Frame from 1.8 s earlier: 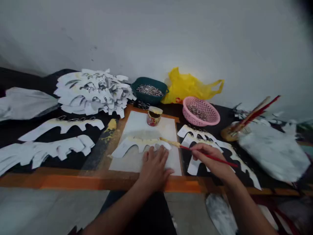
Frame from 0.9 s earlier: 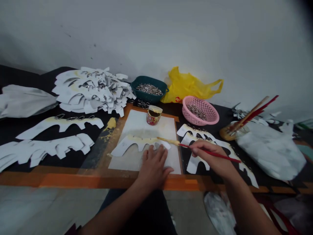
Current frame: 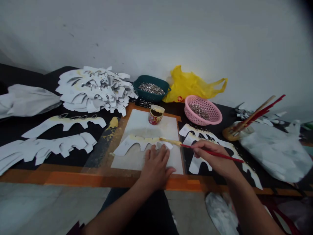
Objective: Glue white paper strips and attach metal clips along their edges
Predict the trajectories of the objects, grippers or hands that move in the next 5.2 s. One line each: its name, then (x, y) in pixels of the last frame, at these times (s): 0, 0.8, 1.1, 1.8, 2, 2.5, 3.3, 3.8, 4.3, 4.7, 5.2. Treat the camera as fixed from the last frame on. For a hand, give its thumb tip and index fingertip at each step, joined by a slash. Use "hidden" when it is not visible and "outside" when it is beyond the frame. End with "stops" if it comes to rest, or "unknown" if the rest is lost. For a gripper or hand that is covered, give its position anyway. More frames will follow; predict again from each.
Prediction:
red-handled glue brush: (202, 150) (201, 151) (202, 152) (212, 137) (215, 138) (198, 128) (196, 114) (207, 129) (209, 127) (199, 149) (204, 150)
left hand: (174, 168)/(168, 151) (174, 168)/(168, 151) (174, 169)/(169, 151) (157, 151)/(168, 142) (157, 148)/(170, 140) (153, 136)/(151, 126) (156, 122)/(149, 116) (143, 131)/(142, 124) (164, 168)/(164, 156) (170, 166)/(166, 151) (170, 169)/(165, 152)
right hand: (193, 149)/(191, 151) (195, 151)/(193, 152) (195, 150)/(194, 152) (212, 132)/(207, 135) (216, 133)/(211, 135) (197, 121)/(191, 125) (193, 107)/(188, 114) (204, 123)/(201, 126) (218, 126)/(215, 129) (200, 147)/(196, 149) (200, 146)/(198, 151)

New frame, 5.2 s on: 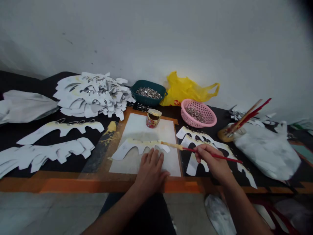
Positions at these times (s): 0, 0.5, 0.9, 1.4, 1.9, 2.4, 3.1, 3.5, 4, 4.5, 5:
red-handled glue brush: (201, 152) (199, 152) (198, 152) (192, 152) (189, 154) (194, 154) (177, 154) (179, 151) (180, 155) (192, 149) (179, 154)
left hand: (168, 171)/(164, 154) (166, 172)/(161, 155) (166, 172)/(161, 156) (165, 172)/(161, 157) (165, 174)/(160, 158) (163, 180)/(159, 159) (161, 182)/(157, 158) (162, 180)/(157, 159) (146, 168)/(143, 157) stops
right hand: (197, 148)/(195, 152) (196, 148)/(193, 152) (193, 147)/(191, 152) (187, 148)/(186, 153) (187, 151)/(186, 156) (192, 151)/(189, 154) (175, 153)/(173, 154) (178, 150)/(175, 149) (176, 154)/(175, 155) (189, 148)/(188, 149) (175, 153)/(174, 154)

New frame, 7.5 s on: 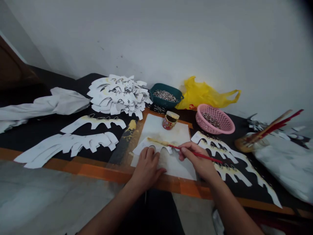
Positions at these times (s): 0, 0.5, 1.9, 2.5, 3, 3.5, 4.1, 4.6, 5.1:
red-handled glue brush: (185, 151) (190, 147) (123, 160) (120, 156) stops
white scalloped paper strip: (158, 145) (158, 145) (158, 145) (158, 145) (158, 145) (158, 145) (162, 154) stops
oval metal clip: hidden hidden hidden hidden hidden (185, 152) (188, 162) (157, 147) (156, 148)
left hand: (165, 169)/(161, 156) (165, 170)/(161, 155) (162, 166)/(158, 155) (157, 162)/(158, 153) (160, 162)/(160, 153) (161, 161)/(160, 153) (149, 160)/(151, 159) (156, 164)/(155, 158) (161, 170)/(160, 159)
right hand: (185, 148)/(183, 151) (185, 144)/(183, 146) (117, 165)/(110, 162) (221, 117)/(220, 118) (217, 121)/(219, 122) (188, 149)/(188, 150) (190, 159)/(191, 161) (159, 144)/(158, 144) (158, 144)/(156, 145)

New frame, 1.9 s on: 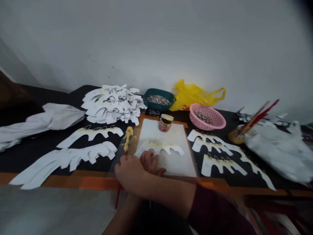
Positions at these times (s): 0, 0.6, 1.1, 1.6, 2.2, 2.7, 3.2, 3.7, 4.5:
white scalloped paper strip: (157, 147) (157, 147) (157, 147) (157, 147) (161, 156) (157, 155) stops
oval metal clip: hidden hidden hidden (182, 151) (186, 160) (155, 150) stops
left hand: (162, 168)/(157, 157) (157, 165)/(157, 156) (160, 165)/(159, 155) (161, 163)/(158, 156) (148, 164)/(151, 162) (156, 166)/(155, 161) (161, 172)/(159, 161) (162, 172)/(158, 153) (163, 170)/(158, 152)
right hand: (117, 173)/(110, 172) (211, 115)/(210, 115) (208, 118)/(210, 118) (184, 147)/(185, 149) (187, 157)/(189, 159) (157, 147)/(156, 147) stops

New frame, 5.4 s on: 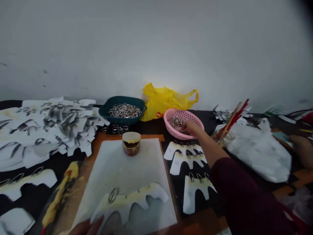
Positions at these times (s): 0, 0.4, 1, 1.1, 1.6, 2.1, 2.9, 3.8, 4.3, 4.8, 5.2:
oval metal clip: hidden hidden (137, 181) (133, 191) (132, 192) (130, 193) (128, 197) stops
oval metal clip: hidden hidden hidden hidden hidden hidden hidden hidden hidden (125, 174) (141, 187)
right hand: (181, 128)/(182, 128) (186, 130)/(185, 131) (134, 182)/(130, 185) (130, 190)/(127, 193) (130, 189)/(125, 193) (130, 189)/(125, 193) (128, 192)/(125, 198) (107, 142)/(112, 140) (103, 144)/(107, 139) (128, 180)/(121, 179) (142, 189)/(139, 189)

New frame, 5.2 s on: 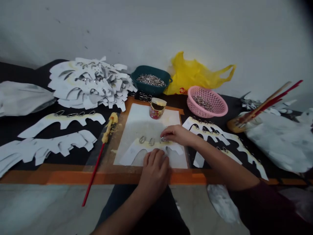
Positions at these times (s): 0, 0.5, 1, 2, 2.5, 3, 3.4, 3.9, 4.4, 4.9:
oval metal clip: hidden hidden hidden hidden hidden hidden (173, 112) (170, 139) stops
left hand: (169, 167)/(169, 161) (168, 167)/(168, 159) (171, 166)/(167, 150) (166, 169)/(163, 157) unknown
right hand: (164, 139)/(162, 139) (160, 140)/(159, 142) (160, 139)/(159, 141) (170, 110)/(167, 110) (151, 100)/(155, 102) (162, 101)/(164, 100) (173, 113)/(175, 112) (170, 138)/(170, 138) (168, 139)/(167, 140) (168, 139)/(167, 139)

